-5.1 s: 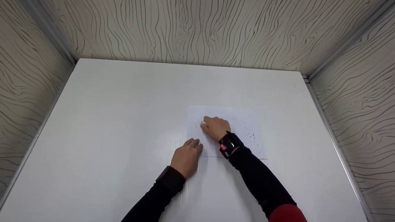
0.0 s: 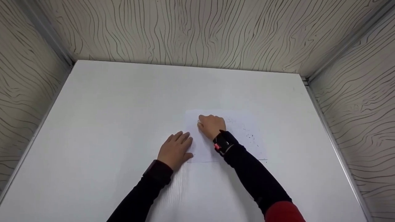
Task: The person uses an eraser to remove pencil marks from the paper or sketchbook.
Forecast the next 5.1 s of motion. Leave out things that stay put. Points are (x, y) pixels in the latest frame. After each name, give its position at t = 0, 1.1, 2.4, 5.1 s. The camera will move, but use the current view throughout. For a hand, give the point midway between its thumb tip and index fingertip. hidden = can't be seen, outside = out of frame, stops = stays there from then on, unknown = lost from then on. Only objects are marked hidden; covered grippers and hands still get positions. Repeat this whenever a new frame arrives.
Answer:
small white eraser: hidden (209, 127) (196, 133) hidden
left hand: (197, 152) (202, 144) (199, 147) (200, 152)

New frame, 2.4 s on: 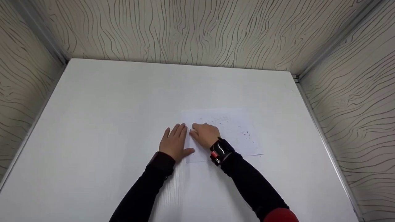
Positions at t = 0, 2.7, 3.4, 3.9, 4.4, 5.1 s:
white paper sheet with pencil marks: (220, 133) (221, 137) (220, 139) (219, 138) (218, 139) (217, 141)

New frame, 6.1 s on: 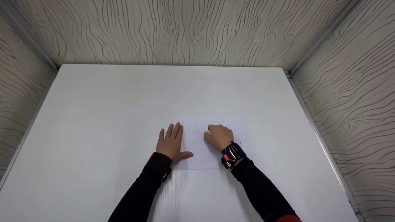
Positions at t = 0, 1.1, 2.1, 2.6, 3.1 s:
small white eraser: (207, 132) (193, 130) (213, 127) (194, 130) (191, 130)
right hand: (209, 142) (200, 138) (218, 134) (201, 137) (198, 137)

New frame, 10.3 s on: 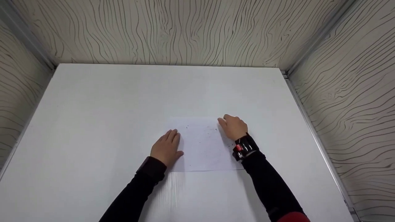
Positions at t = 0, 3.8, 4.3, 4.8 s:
small white eraser: (223, 118) (205, 118) (201, 123) (200, 125)
white paper sheet with pencil marks: (205, 144) (195, 143) stops
right hand: (226, 128) (209, 129) stops

